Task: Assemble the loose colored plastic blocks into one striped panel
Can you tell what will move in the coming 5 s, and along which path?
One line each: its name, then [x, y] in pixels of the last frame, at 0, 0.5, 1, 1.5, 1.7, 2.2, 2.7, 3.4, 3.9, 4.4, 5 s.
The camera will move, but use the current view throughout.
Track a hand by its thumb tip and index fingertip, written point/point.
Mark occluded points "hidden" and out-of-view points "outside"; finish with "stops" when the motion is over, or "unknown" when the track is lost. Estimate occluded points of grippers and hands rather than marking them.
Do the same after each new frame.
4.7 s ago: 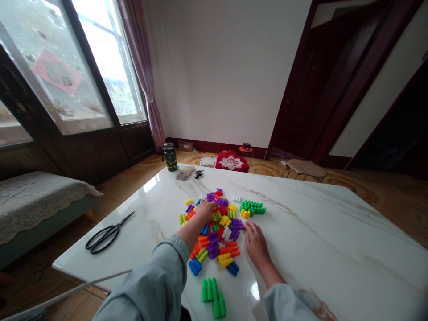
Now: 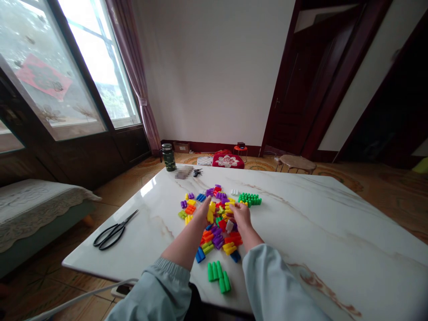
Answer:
yellow block: [229, 248] [229, 248] [229, 248] [229, 248] [229, 248] [232, 236] [232, 235] [232, 235] [224, 242] stops
orange block: [233, 238] [233, 238] [233, 238] [233, 238] [233, 238] [241, 234] [244, 234] [241, 240] stops
left hand: [210, 196]/[216, 203] [225, 202]/[223, 204] unknown
right hand: [228, 204]/[232, 203] [225, 202]/[224, 202] [226, 202]/[226, 197] [235, 234]/[238, 232] [236, 287]/[239, 284] [229, 264]/[220, 261] [249, 221]/[248, 214] [237, 231]/[237, 228] [228, 251]/[224, 238] [238, 225]/[235, 224] [234, 219]/[231, 213]

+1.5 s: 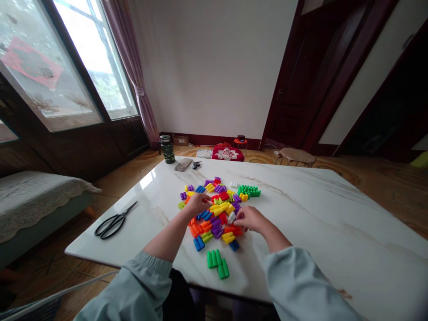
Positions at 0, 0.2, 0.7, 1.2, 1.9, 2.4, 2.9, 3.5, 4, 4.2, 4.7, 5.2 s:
yellow block: [228, 237] [228, 237] [231, 226] [231, 225] [231, 225] [223, 232] stops
orange block: [234, 230] [234, 230] [240, 224] [243, 225] [240, 230] stops
yellow three-stud block: hidden hidden hidden hidden hidden hidden hidden hidden [228, 202] [231, 202] [257, 204] [253, 198]
left hand: [214, 205]/[213, 201] [216, 246]/[218, 243] [220, 254]/[224, 247] [212, 217]/[216, 215] [202, 214]/[205, 211] [213, 210]/[216, 206] [202, 202]/[200, 200] [214, 205]/[218, 201] unknown
right hand: [234, 224]/[237, 223] [234, 273]/[238, 271] [227, 252]/[219, 249] [248, 212]/[247, 206] [236, 221]/[235, 218] [227, 240]/[223, 228] [237, 216]/[234, 215] [233, 210]/[230, 204] [226, 204]/[229, 202] [227, 204]/[230, 199] [259, 208]/[259, 202] [255, 202]/[255, 194]

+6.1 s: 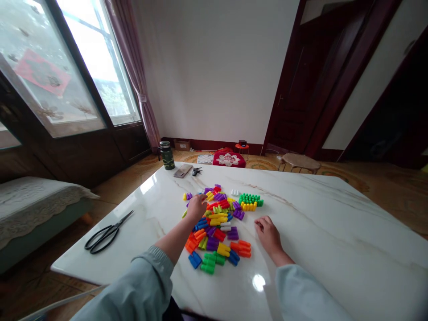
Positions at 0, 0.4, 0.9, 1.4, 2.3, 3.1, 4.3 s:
left hand: [205, 203]/[208, 197] [212, 201]/[214, 192] [212, 192]/[210, 193] [199, 198]/[201, 194] [206, 217]/[208, 214] [192, 216]/[189, 214] unknown

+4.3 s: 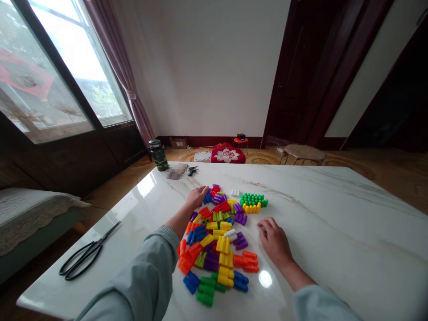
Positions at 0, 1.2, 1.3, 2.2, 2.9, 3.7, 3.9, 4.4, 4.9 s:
yellow block: hidden hidden hidden hidden [267, 216] [267, 207] stops

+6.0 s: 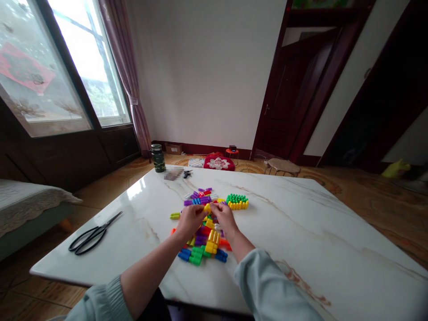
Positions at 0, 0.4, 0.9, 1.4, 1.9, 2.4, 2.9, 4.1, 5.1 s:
yellow three-stud block: [208, 209] [211, 207] [226, 211] [228, 210] [231, 211] [230, 207] stops
yellow three-stud block: [214, 237] [214, 237] [214, 237] [214, 237] [214, 237] [214, 237] [214, 237] [206, 219] [207, 209]
left hand: [207, 212]/[207, 216] [209, 213]/[209, 217] [208, 214]/[211, 213] [207, 216]/[210, 216] [206, 216]/[209, 216] [204, 217]/[206, 218] [194, 227]/[197, 220] [203, 213]/[205, 218] [208, 212]/[204, 211]
right hand: [210, 203]/[210, 208] [209, 208]/[210, 206] [227, 211]/[228, 212] [229, 212]/[230, 211] [232, 213]/[234, 214] [229, 216]/[228, 214] [228, 215]/[226, 214] [214, 221]/[209, 218] [217, 208]/[214, 206]

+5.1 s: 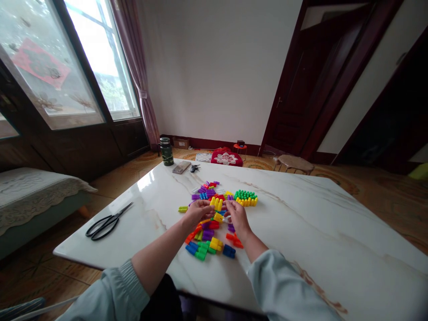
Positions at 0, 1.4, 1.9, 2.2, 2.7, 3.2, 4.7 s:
yellow block: [216, 244] [216, 244] [216, 244] [216, 244] [216, 244] [216, 244] [215, 207]
yellow three-stud block: [216, 204] [249, 204] stops
left hand: [217, 207]/[213, 207] [216, 212]/[214, 210] [216, 211]/[213, 209] [208, 211]/[209, 209] [204, 221]/[204, 219] [209, 211]/[219, 209] [216, 207]/[217, 202]
right hand: [226, 204]/[223, 202] [250, 217]/[244, 211] [250, 217]/[244, 210] [248, 216]/[241, 210] [224, 212]/[218, 210] [218, 206]/[217, 212] [215, 209]/[214, 206]

